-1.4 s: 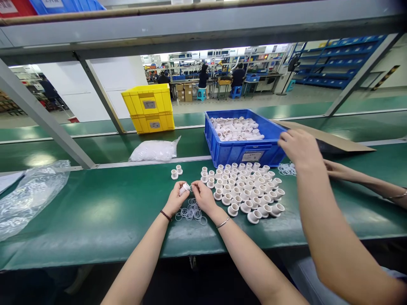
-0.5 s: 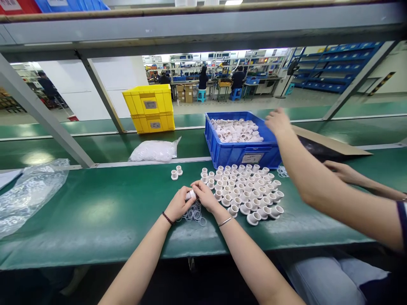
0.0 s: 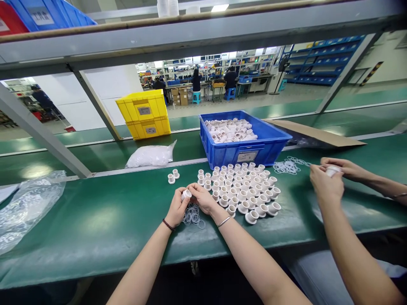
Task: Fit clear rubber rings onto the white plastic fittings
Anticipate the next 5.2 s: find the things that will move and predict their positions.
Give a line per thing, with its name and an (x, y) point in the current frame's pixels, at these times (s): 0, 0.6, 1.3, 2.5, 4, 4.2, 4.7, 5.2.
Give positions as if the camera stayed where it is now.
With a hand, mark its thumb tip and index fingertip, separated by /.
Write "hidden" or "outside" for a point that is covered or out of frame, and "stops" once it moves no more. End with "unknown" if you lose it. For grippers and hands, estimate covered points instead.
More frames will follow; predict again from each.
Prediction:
white plastic fitting: (186, 195) (183, 192) (183, 194) (179, 192) hidden (197, 178) (202, 179) (202, 179)
left hand: (188, 197)/(187, 191) (183, 190)/(185, 191) (181, 189)/(185, 191) (176, 187)/(179, 187) (196, 207)/(199, 207) (193, 205)/(197, 206) (172, 185)/(171, 176) (170, 185)/(165, 182)
right hand: (189, 187)/(189, 190) (188, 189)/(186, 189) (187, 189)/(186, 190) (184, 192)/(184, 189) (190, 185)/(187, 179) (195, 182)/(191, 178) (193, 202)/(191, 203) (194, 204)/(191, 203)

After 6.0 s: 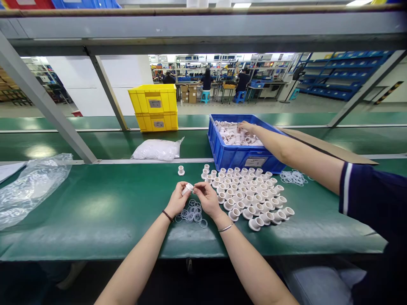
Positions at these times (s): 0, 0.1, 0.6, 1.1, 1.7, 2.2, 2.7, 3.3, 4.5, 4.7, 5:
white plastic fitting: (187, 189) (188, 191) (187, 192) (190, 196) (191, 196) (189, 191) (188, 189) (188, 191) (201, 184) (201, 186) (209, 181)
left hand: (191, 190)/(189, 186) (192, 192)/(190, 187) (193, 193)/(190, 190) (196, 201)/(194, 195) (196, 199)/(195, 193) (189, 189)/(188, 189) (189, 187)/(188, 188) (189, 186)/(189, 184) (186, 185)/(184, 182) stops
right hand: (196, 189)/(195, 186) (196, 189)/(195, 186) (195, 189)/(195, 184) (195, 188)/(197, 185) (195, 187)/(198, 185) (190, 194)/(188, 190) (191, 192)/(190, 191) (192, 190)/(192, 190) (200, 187)/(202, 179) (202, 188)/(202, 179) (194, 191)/(193, 184)

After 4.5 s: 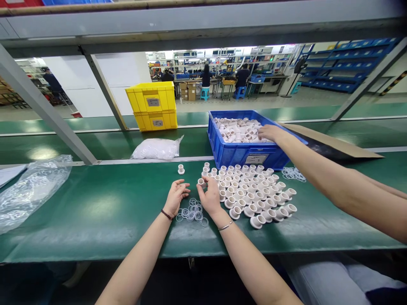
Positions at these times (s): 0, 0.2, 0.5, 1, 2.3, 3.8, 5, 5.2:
white plastic fitting: (201, 183) (201, 185) (209, 179) (209, 179) hidden hidden hidden hidden
white plastic fitting: (181, 169) (181, 169) (181, 169) (181, 169) (188, 186) (191, 190) stops
left hand: (186, 184)/(184, 181) (187, 185)/(186, 184) (184, 184)/(183, 183) (177, 182)/(175, 180) (191, 186)/(191, 185) (195, 191)/(194, 188) (190, 184)/(191, 187) (190, 184)/(190, 186)
right hand: (200, 185)/(201, 178) (202, 186)/(201, 178) (194, 190)/(192, 183) (191, 193)/(189, 190) (194, 192)/(193, 193) (196, 184)/(194, 186) (193, 188)/(192, 188) (194, 187)/(192, 189)

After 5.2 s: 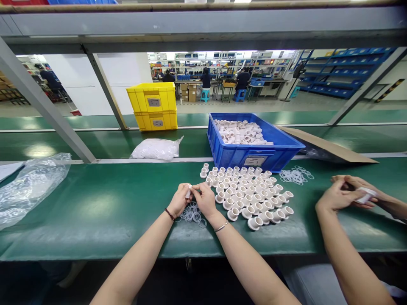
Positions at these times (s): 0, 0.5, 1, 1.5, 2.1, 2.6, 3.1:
white plastic fitting: (188, 191) (187, 184) (197, 186) (201, 189) (213, 189) stops
right hand: (193, 188)/(192, 190) (190, 191)/(191, 187) (197, 188)/(198, 181) (198, 188)/(199, 181) (192, 190)/(192, 183) (190, 192)/(189, 186) (190, 193)/(188, 186)

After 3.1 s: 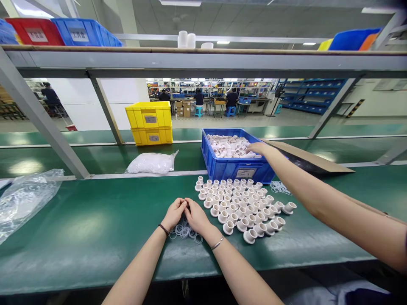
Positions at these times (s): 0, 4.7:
left hand: (186, 202)/(187, 205) (177, 191)/(178, 193)
right hand: (186, 207)/(184, 200) (211, 149)/(211, 144)

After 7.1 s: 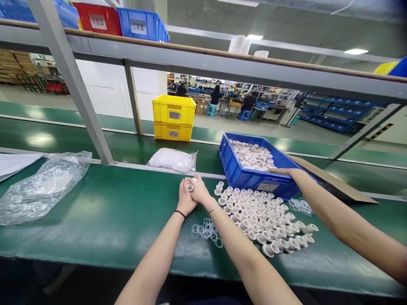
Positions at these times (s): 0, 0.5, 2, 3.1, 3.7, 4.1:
handful of white plastic fittings: (189, 186) (192, 188) (199, 190) stops
white plastic fitting: hidden hidden (199, 209) (204, 217) (206, 215) (205, 212)
left hand: (199, 198)/(186, 179) (197, 197)/(189, 181) (205, 214)/(202, 203) (210, 221)/(209, 217) (209, 217)/(207, 211) (206, 211)/(205, 211)
right hand: (187, 190)/(186, 180) (196, 188)/(196, 177) (208, 219)/(207, 220) (211, 213)/(208, 214) (210, 209)/(210, 210) (210, 212)/(206, 212)

